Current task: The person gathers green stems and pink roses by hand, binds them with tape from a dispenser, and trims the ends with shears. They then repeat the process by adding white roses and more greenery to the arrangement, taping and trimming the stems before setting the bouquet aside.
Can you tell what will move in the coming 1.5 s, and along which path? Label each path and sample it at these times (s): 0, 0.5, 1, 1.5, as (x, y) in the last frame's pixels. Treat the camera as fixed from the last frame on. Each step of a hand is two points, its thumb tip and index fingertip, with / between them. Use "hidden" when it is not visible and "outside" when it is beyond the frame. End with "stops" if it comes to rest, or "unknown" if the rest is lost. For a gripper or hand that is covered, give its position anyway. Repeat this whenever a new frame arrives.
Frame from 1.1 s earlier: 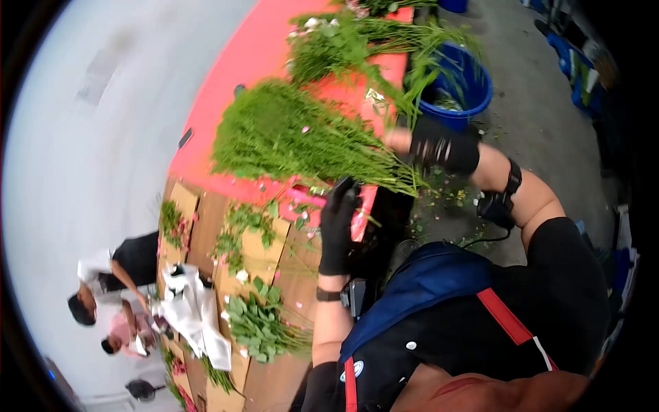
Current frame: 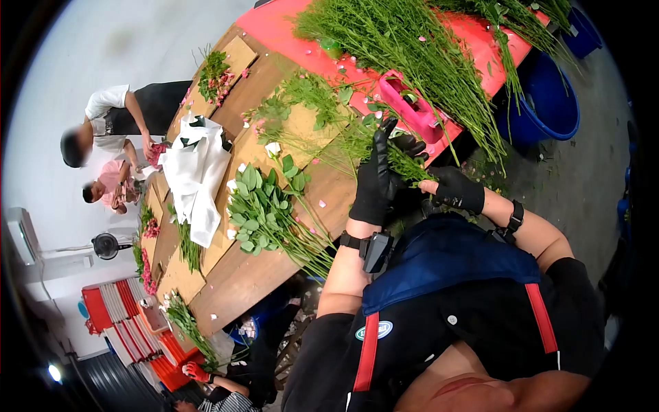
leafy green stem bunch: (396, 160) (406, 160) (382, 155) (366, 168)
left hand: (375, 136)/(392, 121) (384, 157)/(390, 137) (348, 135)/(362, 121) (302, 136)/(316, 134)
right hand: (420, 186)/(419, 185) (426, 161)/(420, 156) (422, 162)/(427, 161) (449, 200)/(457, 200)

